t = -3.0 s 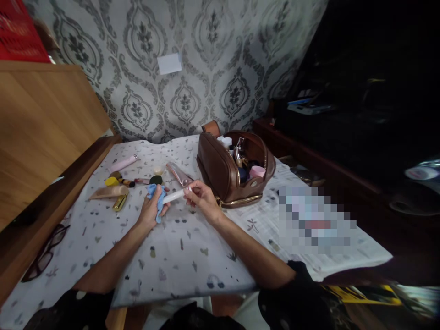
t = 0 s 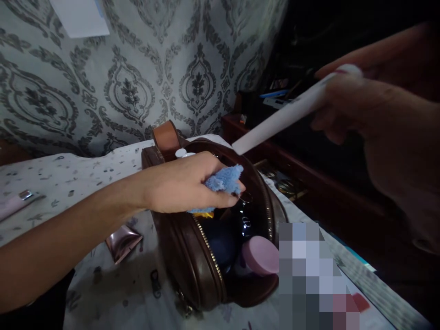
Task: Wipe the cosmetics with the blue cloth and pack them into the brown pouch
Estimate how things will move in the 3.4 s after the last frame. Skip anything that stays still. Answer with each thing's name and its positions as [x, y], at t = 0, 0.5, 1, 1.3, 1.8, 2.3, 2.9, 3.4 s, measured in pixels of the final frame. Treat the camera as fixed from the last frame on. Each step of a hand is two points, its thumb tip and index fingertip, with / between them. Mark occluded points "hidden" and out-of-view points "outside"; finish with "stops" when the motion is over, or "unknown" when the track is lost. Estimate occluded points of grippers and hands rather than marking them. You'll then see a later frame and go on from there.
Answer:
blue cloth: [225, 181] [228, 196] [207, 180] [209, 183] [224, 189] [220, 189] [220, 192] [218, 186]
slim white cosmetic tube: hidden [234, 173] [231, 183] [230, 189] hidden hidden hidden [244, 190]
left hand: [235, 202]/[239, 193] [239, 212]/[239, 202] [235, 202]/[235, 193] [216, 200]/[206, 197] [218, 201]/[211, 199] [214, 204]/[213, 196] [213, 208]/[214, 200] [216, 200]/[218, 188]

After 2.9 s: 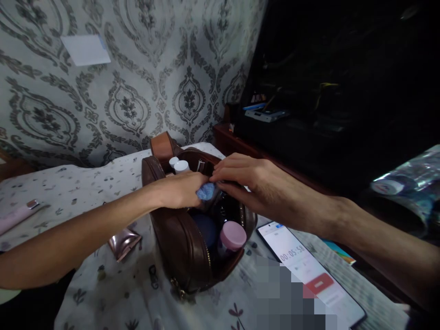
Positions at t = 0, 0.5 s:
left hand: [201, 206]/[202, 199] [203, 198]/[205, 188]
right hand: [218, 183]/[211, 193] [228, 176]/[209, 180]

